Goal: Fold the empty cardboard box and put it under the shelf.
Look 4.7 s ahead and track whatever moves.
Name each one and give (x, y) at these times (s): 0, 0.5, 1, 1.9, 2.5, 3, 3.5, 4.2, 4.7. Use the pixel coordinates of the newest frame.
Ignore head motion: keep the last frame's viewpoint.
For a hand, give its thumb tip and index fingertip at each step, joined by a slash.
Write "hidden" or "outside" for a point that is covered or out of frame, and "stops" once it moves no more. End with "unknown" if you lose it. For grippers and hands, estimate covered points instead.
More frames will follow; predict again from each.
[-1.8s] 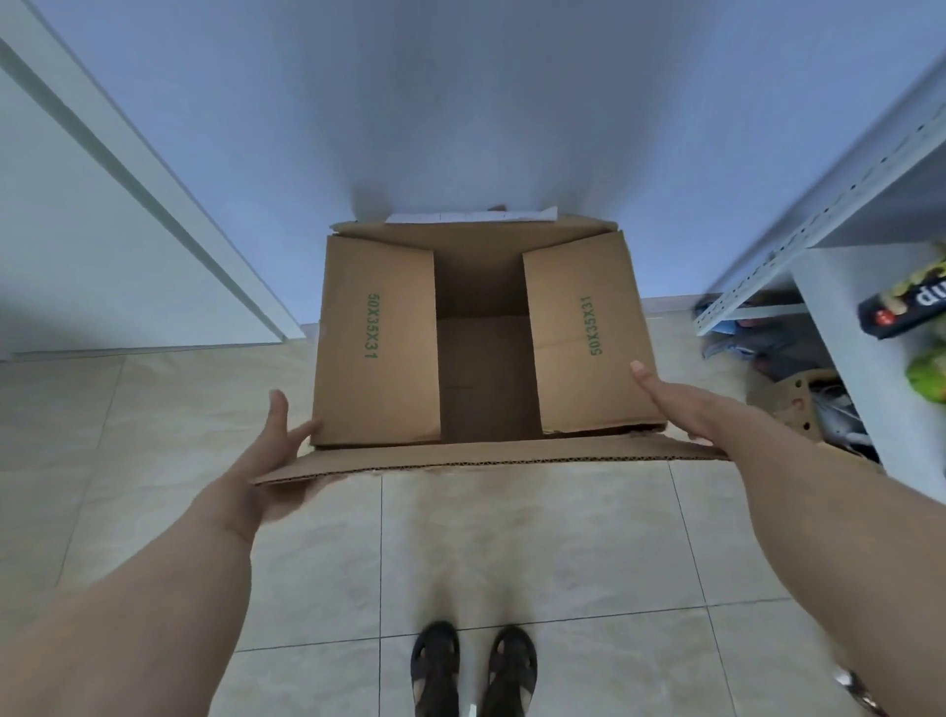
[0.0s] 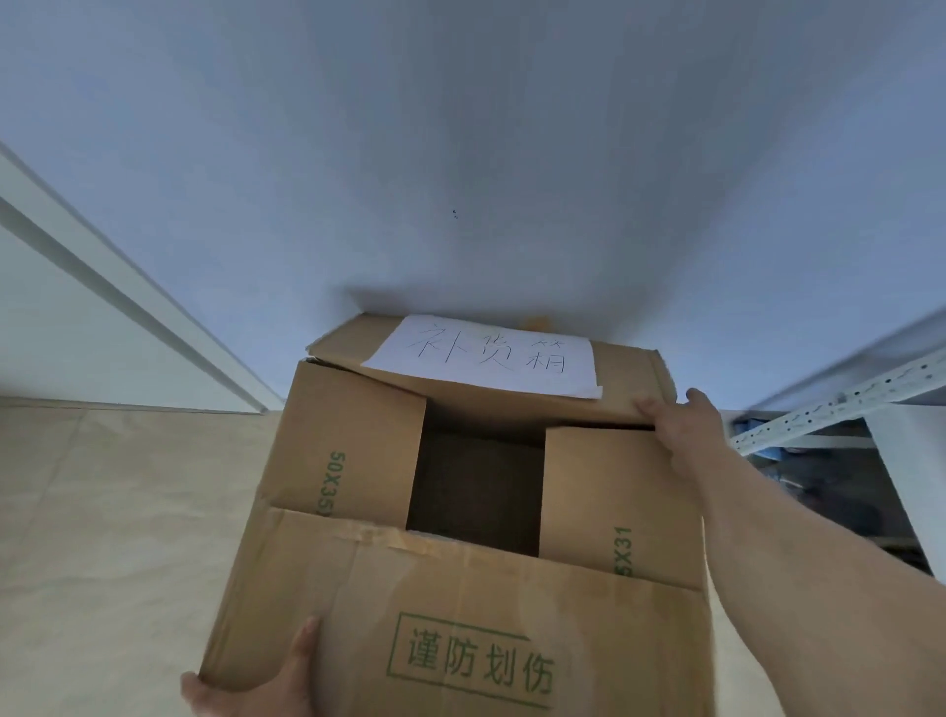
brown cardboard box with green print: (476, 525) (473, 550) (476, 549) (486, 549) outside outside hidden hidden hidden
right hand: (640, 390)/(690, 389) (679, 422)/(685, 418) (792, 411)/(679, 411) (518, 445)/(557, 411) outside/(759, 702) outside unknown

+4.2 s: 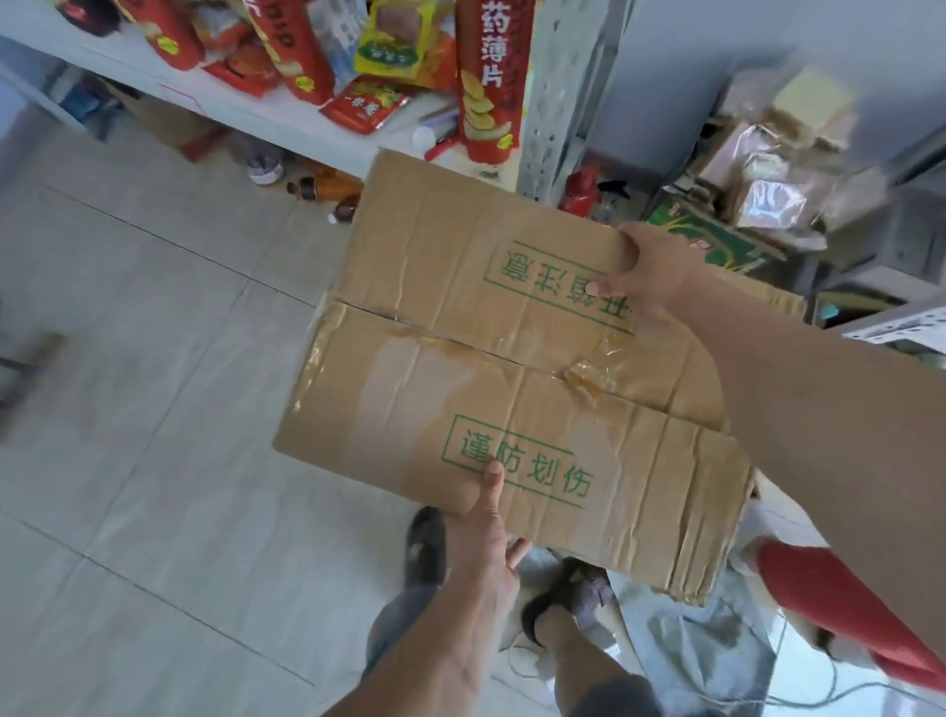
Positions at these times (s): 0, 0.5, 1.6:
brown cardboard box with green print: (525, 373) (646, 389) (641, 380)
left hand: (505, 454)/(484, 474) (639, 450)/(607, 464) (622, 439)/(598, 450)
right hand: (586, 291)/(614, 235) (684, 319)/(701, 278) (679, 322)/(693, 289)

